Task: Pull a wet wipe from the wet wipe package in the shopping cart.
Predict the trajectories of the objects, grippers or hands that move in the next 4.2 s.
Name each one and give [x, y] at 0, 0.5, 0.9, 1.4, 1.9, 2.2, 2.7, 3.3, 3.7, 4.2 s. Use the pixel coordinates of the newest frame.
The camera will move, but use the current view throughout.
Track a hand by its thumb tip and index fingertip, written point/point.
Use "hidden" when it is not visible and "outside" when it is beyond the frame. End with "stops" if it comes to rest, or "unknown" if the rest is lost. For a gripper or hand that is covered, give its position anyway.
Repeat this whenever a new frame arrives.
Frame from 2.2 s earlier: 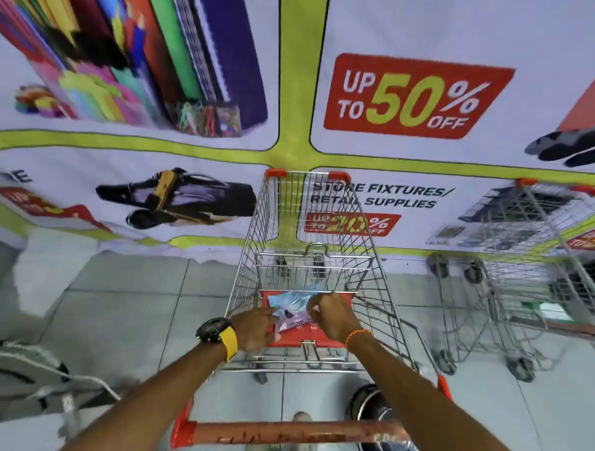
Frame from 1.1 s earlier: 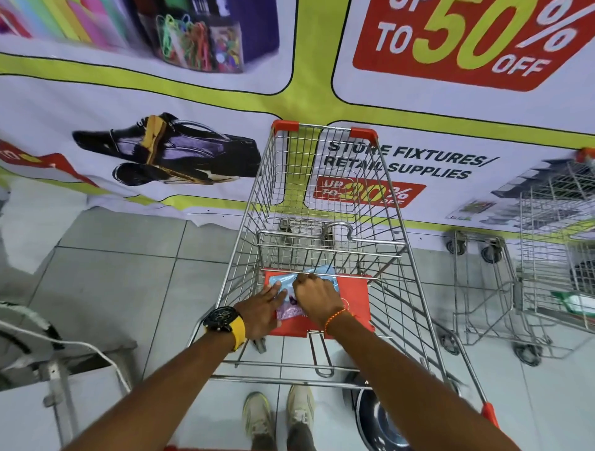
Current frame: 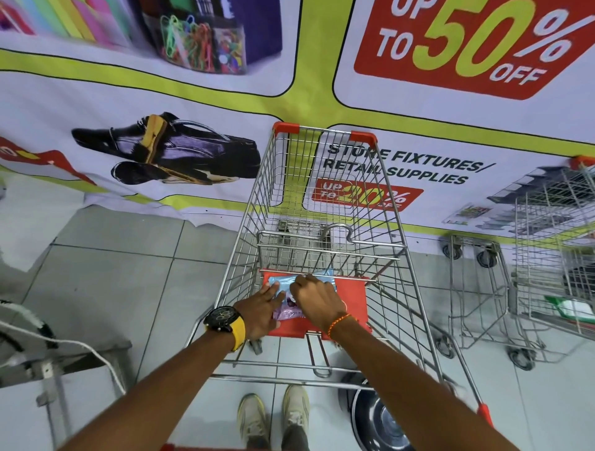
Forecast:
white wet wipe: hidden hidden hidden [294, 298] [292, 299] [293, 298] [298, 297] [305, 295] [316, 297] [321, 309]
blue and pink wet wipe package: [292, 295] [293, 295] [293, 295] [292, 296] [292, 296] [293, 296] [295, 296] [297, 298] [295, 297] [305, 322]
left hand: [279, 320]/[283, 287] [279, 320]/[282, 288] [277, 320]/[283, 288] [279, 320]/[284, 290] [276, 301]/[286, 300] [277, 304]/[285, 307] [278, 306]/[300, 299] [279, 309]/[297, 298] [293, 310]/[294, 307] [307, 296]/[305, 310]
right hand: [302, 300]/[300, 295] [302, 298]/[301, 286] [296, 298]/[299, 283] [302, 294]/[303, 286] [301, 295]/[302, 296] [305, 292]/[304, 290] [304, 290]/[305, 288] [317, 289]/[315, 290] [327, 280]/[323, 282] [339, 279]/[317, 287]

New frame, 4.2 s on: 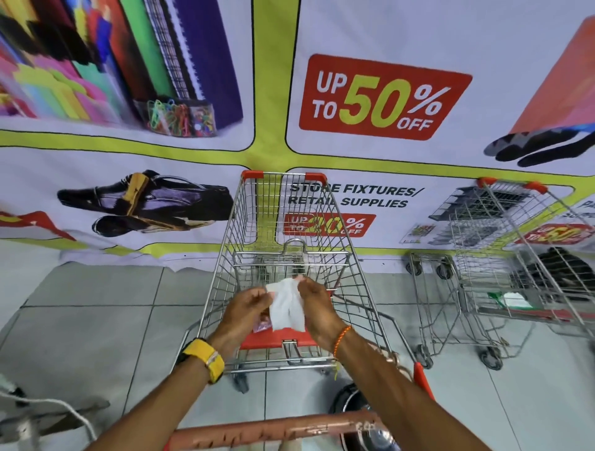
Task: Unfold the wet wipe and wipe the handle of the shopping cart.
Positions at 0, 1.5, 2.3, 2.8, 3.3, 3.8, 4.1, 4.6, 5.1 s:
white wet wipe: [286, 304] [312, 404] [293, 430] [297, 443] [285, 427] [274, 440] [300, 433] [262, 431] [275, 432]
left hand: [274, 294]/[274, 307] [285, 414]/[293, 423] [260, 426]/[260, 429] [229, 434]/[259, 435] [249, 439]/[258, 418] [251, 442]/[263, 426] [221, 403]/[225, 370] [181, 393]/[181, 347] [174, 392]/[180, 345]
right hand: [298, 279]/[282, 288] [324, 411]/[335, 426] [330, 428]/[302, 416] outside/[328, 429] [335, 408]/[319, 403] [305, 427]/[293, 404] outside/[257, 426] [219, 446]/[221, 423] [232, 441]/[235, 419]

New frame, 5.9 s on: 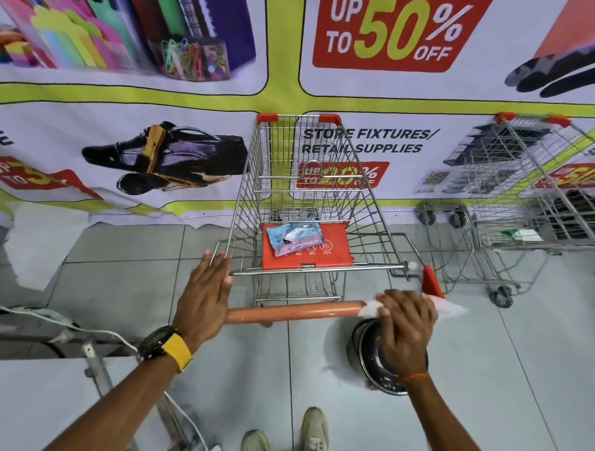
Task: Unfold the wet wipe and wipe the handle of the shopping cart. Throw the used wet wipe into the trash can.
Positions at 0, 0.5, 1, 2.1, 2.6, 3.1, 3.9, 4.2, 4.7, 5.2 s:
white wet wipe: [409, 307] [285, 309] [349, 306] [292, 317] [347, 313] [400, 309] [315, 315] [415, 306] [503, 300] [518, 333]
left hand: [229, 276]/[228, 257] [227, 273]/[223, 254] [228, 271]/[226, 253] [233, 282]/[227, 260] [235, 279]/[231, 258] [232, 275]/[230, 256] [236, 278]/[230, 257] [244, 285]/[240, 256] [394, 298]/[385, 256] [512, 304]/[511, 266]
right hand: [387, 301]/[379, 295] [253, 313]/[254, 300] [320, 309]/[315, 296] [266, 323]/[262, 312] [311, 316]/[306, 305] [380, 309]/[372, 295] [281, 318]/[278, 309] [389, 312]/[380, 298] [520, 296]/[515, 304] [535, 360]/[521, 337]

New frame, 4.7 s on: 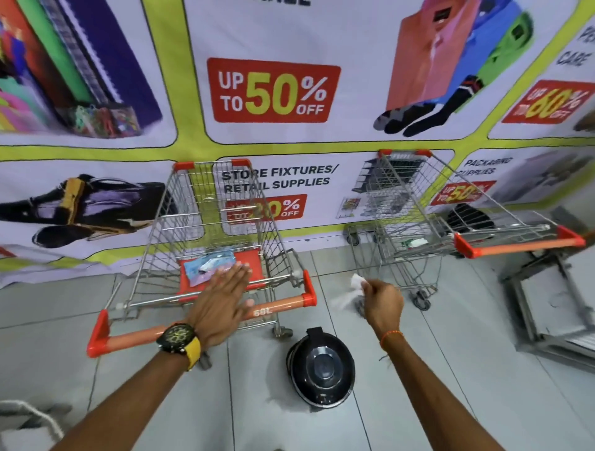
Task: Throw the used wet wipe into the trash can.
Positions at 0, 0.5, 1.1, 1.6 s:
white wet wipe: [351, 291] [370, 317] [402, 339] [401, 338]
left hand: [252, 298]/[248, 267] [346, 291]/[348, 263] [349, 300]/[347, 273] [350, 299]/[349, 273]
right hand: [361, 286]/[360, 293] [383, 336]/[371, 319] [403, 348]/[403, 340] [398, 351]/[393, 343]

